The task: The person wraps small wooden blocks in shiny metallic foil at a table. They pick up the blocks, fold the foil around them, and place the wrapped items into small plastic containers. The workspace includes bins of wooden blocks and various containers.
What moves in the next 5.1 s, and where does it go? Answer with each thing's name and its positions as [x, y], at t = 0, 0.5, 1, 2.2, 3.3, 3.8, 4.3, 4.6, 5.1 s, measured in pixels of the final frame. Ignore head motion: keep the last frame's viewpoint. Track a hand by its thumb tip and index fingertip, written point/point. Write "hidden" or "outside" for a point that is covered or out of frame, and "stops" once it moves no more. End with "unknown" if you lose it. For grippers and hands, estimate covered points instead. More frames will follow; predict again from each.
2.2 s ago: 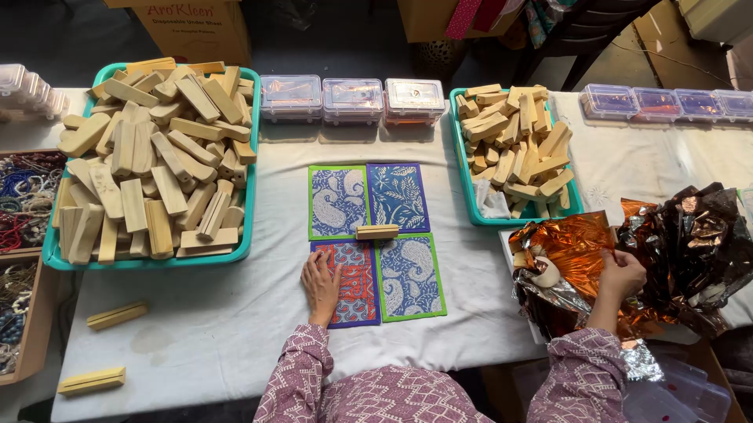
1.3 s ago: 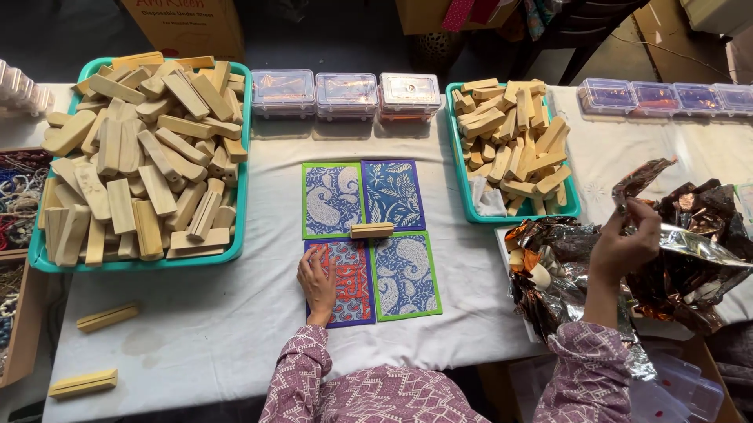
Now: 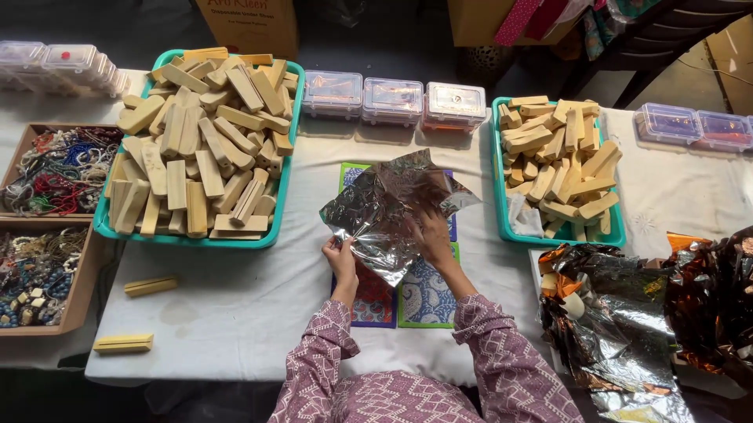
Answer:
copper and silver foil sheet: [394, 211] [395, 214] [388, 213] [399, 202] [399, 203] [406, 199] [401, 199] [401, 196] [395, 195]
left hand: [349, 235]/[335, 234] [406, 272]/[405, 241] [384, 250]/[374, 224] [399, 256]/[376, 222] [399, 266]/[391, 247] [394, 270]/[389, 262] [380, 260]/[382, 256] [387, 263]/[394, 244] [400, 250]/[401, 240]
right hand: [409, 220]/[411, 202] [392, 218]/[389, 201] [429, 252]/[431, 221] [419, 254]/[423, 245] [414, 258]/[412, 234] [414, 257]/[412, 234] [412, 258]/[414, 235] [412, 256]/[412, 234] [407, 262]/[409, 233]

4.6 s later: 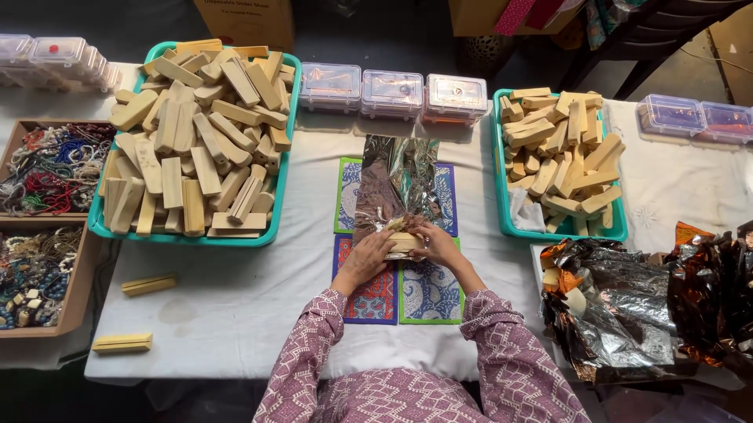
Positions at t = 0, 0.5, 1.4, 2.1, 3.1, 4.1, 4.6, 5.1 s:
copper and silver foil sheet: [398, 192] [392, 191] [383, 200] [388, 203] [378, 207] [390, 212] [387, 211] [386, 203]
left hand: [384, 260]/[391, 241] [397, 247]/[398, 237] [403, 255]/[404, 232] [395, 252]/[398, 234] [387, 256]/[384, 228] [391, 255]/[391, 238] [390, 255]/[391, 235] [375, 231]/[357, 212]
right hand: [409, 253]/[409, 230] [404, 259]/[406, 230] [404, 239]/[405, 236] [421, 217]/[444, 201] [398, 259]/[399, 233] [422, 213]/[439, 200] [424, 214]/[435, 203] [404, 245]/[399, 226]

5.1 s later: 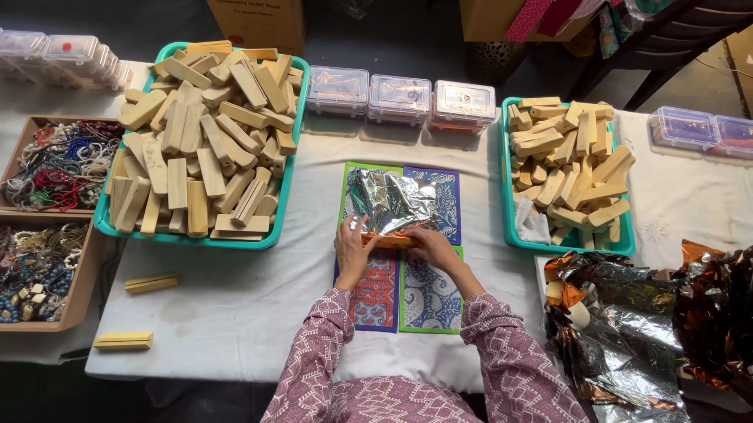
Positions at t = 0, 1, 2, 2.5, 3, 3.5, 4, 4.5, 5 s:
copper and silver foil sheet: [393, 208] [390, 212] [389, 214] [391, 219] [395, 222] [394, 221] [391, 222] [391, 226] [397, 227]
left hand: [380, 235]/[364, 217] [347, 236]/[345, 231] [398, 242]/[401, 227] [395, 246]/[400, 229] [392, 250]/[400, 232] [396, 245]/[394, 230] [383, 226]/[374, 210] [369, 205]/[356, 193] [393, 217]/[390, 206]
right hand: [409, 250]/[405, 232] [413, 248]/[406, 231] [404, 253]/[405, 229] [408, 244]/[406, 233] [426, 218]/[445, 200] [402, 245]/[409, 220] stops

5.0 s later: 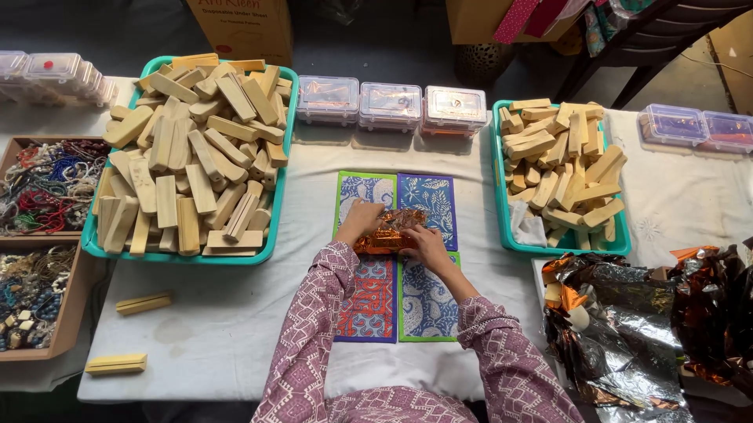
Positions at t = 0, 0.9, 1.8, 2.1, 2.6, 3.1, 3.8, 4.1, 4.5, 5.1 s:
copper and silver foil sheet: [388, 233] [377, 240] stops
left hand: [385, 222]/[381, 212] [364, 235]/[360, 229] [334, 226]/[326, 231] [346, 242]/[336, 243] outside outside [468, 390]/[503, 379] outside [358, 212]/[343, 195] [349, 238]/[337, 216]
right hand: [399, 252]/[402, 229] [406, 238]/[401, 231] stops

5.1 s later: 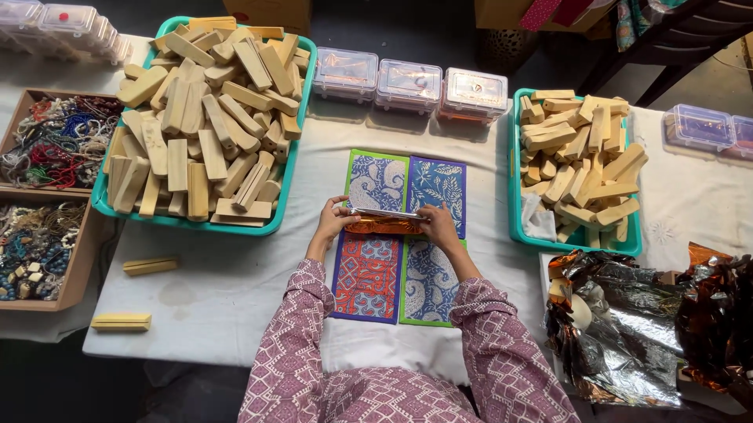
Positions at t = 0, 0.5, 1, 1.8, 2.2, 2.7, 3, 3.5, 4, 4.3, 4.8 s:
copper and silver foil sheet: [386, 222] [386, 222] [394, 226] [393, 225] [396, 227] [389, 225] [390, 225] [398, 227] [399, 225] [390, 203] [327, 174]
left hand: [360, 221]/[350, 198] [361, 214]/[340, 186] [388, 235]/[391, 217] [385, 229]/[394, 217] [390, 230]/[396, 216] [333, 210]/[329, 203] [366, 218]/[353, 198] [393, 233]/[400, 216] [394, 231]/[400, 213] [381, 216]/[378, 203] [321, 183]/[314, 179]
right hand: [419, 221]/[414, 215] [420, 223]/[413, 216] [416, 223]/[411, 219] [414, 222]/[410, 219] [415, 232]/[410, 220] [415, 229]/[408, 220] [413, 229]/[408, 219] [418, 206]/[414, 198] [497, 418]/outside outside [409, 233]/[415, 233]

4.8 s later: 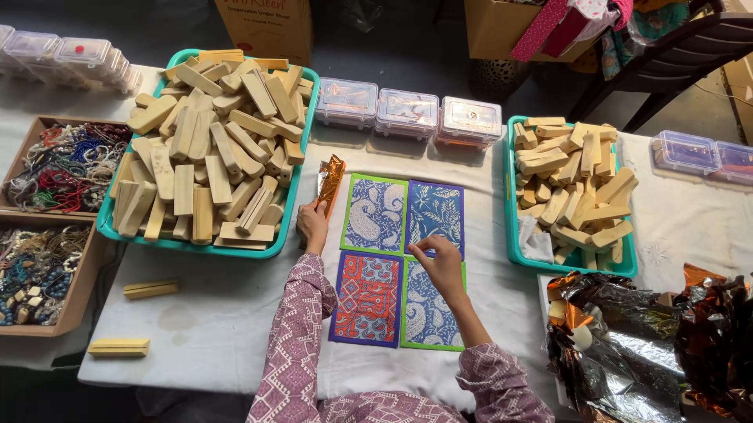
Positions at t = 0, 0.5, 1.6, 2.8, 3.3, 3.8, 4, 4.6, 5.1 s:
pair of wooden blocks: hidden hidden hidden [578, 203] [570, 199] [410, 246] [409, 249] [415, 246] [433, 243]
small white plastic bag: [535, 241] [535, 241] [535, 241] [535, 241] [535, 241] [535, 241] [535, 241] [535, 223] [446, 229]
left hand: [323, 201]/[315, 198] [315, 190]/[313, 190] [383, 230]/[381, 215] [410, 266]/[409, 244] [408, 268]/[408, 246] [404, 262]/[391, 239] [402, 264]/[392, 240] [423, 279]/[400, 231] [441, 267]/[423, 216]
right hand: [410, 251]/[415, 251] [413, 276]/[419, 257] [413, 275]/[419, 258] [557, 205]/[591, 194] [563, 204]/[577, 194] [409, 271]/[412, 245] [493, 235]/[512, 216] [525, 236]/[530, 231] [456, 243]/[442, 233]

